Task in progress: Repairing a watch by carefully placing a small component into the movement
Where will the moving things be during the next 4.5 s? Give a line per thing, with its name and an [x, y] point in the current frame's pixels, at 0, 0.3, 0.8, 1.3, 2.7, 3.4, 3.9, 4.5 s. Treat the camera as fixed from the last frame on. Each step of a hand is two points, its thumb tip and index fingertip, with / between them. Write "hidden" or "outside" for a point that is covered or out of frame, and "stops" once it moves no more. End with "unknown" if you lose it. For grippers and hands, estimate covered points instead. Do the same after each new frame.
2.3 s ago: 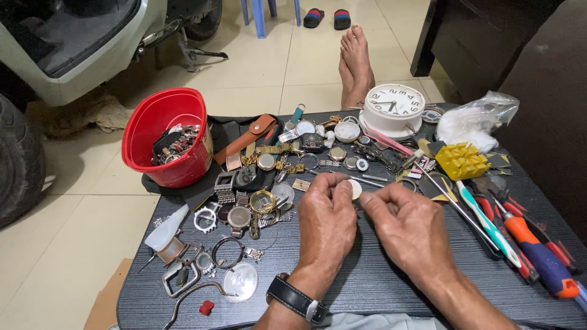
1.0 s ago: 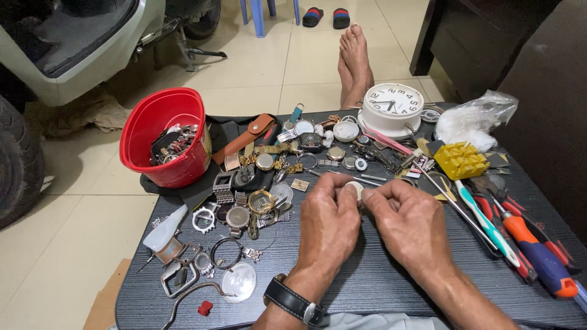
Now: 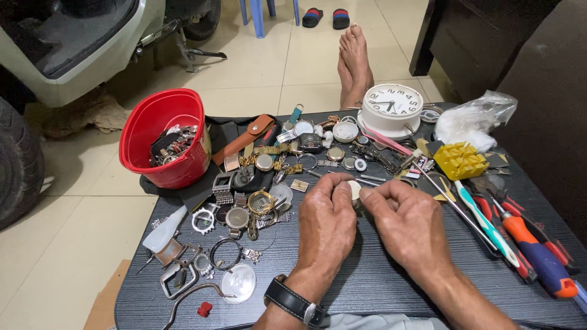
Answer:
left hand: [345, 188]/[353, 183] [345, 189]/[354, 183] [351, 193]/[349, 170] [343, 184]/[349, 183] [344, 189]/[346, 173] [346, 186]/[352, 184] [344, 187]/[351, 183] [342, 184]/[348, 182]
right hand: [368, 197]/[369, 210] [365, 200]/[367, 212] [370, 198]/[368, 209] [369, 202]/[369, 210] [375, 202]/[374, 196] [374, 198]/[371, 202] [372, 204]/[368, 210] [370, 205]/[367, 213]

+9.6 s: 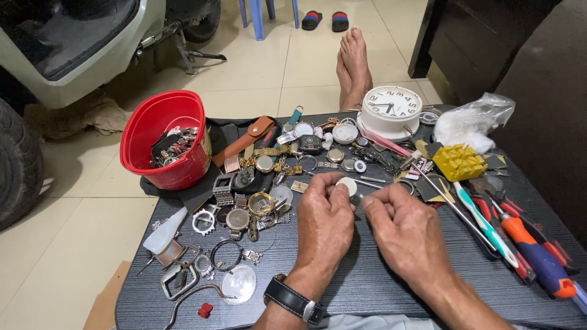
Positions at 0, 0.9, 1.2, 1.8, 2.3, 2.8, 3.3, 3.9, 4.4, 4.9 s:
round off-white watch disc: [347, 186] [341, 191] [336, 189] [345, 187] [352, 189] [351, 188] [359, 191] [359, 196] [360, 198] [358, 191]
dark sandpaper piece: [429, 187] [429, 187] [429, 187] hidden hidden [415, 185] [373, 200] [370, 204] [372, 201] [368, 205]
short silver metal rod: hidden hidden hidden [368, 208] [367, 224] [365, 236] stops
left hand: [344, 190]/[346, 180] [347, 191]/[351, 186] [338, 188]/[343, 180] [344, 187]/[350, 184] [352, 190]/[354, 188] [345, 189]/[353, 186] [347, 193]/[361, 187] [347, 193]/[361, 195] [346, 194]/[362, 198] [348, 190]/[354, 194]
right hand: [370, 204]/[370, 213] [369, 212]/[366, 209] [371, 209]/[367, 205] [411, 199]/[409, 195] [426, 199]/[422, 183] [435, 175]/[438, 165] [367, 195]/[377, 181] [366, 195]/[374, 184] [368, 193]/[379, 178] [366, 198]/[366, 190]

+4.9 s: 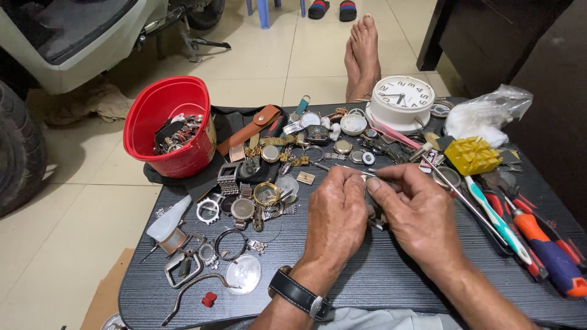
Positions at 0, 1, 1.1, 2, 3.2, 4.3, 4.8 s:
round off-white watch disc: [365, 181] [367, 191] [370, 188] [371, 190] [371, 187] [372, 191] [366, 185]
dark sandpaper piece: [375, 194] [378, 189] [383, 183] [380, 190] [377, 193] [383, 190] [377, 192]
right hand: [374, 188]/[374, 180] [383, 192]/[387, 168] [387, 185]/[396, 165] [386, 186]/[392, 178] [384, 192]/[386, 187] [390, 186]/[395, 181] [382, 191]/[386, 183]

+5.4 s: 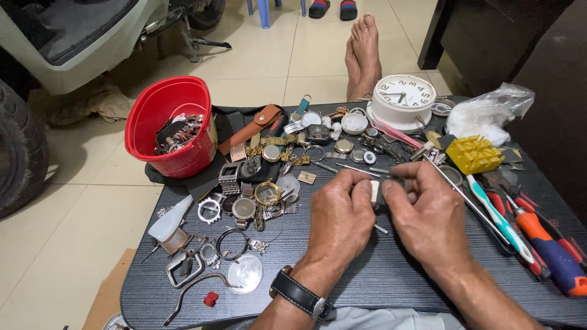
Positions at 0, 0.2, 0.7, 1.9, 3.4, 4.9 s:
dark sandpaper piece: [384, 190] [386, 188] [383, 194] [384, 193] [380, 198] [375, 198]
right hand: [389, 188]/[392, 178] [390, 189]/[394, 176] [390, 191]/[394, 181] [385, 197]/[389, 184] [386, 193]/[386, 186] [378, 192]/[379, 186]

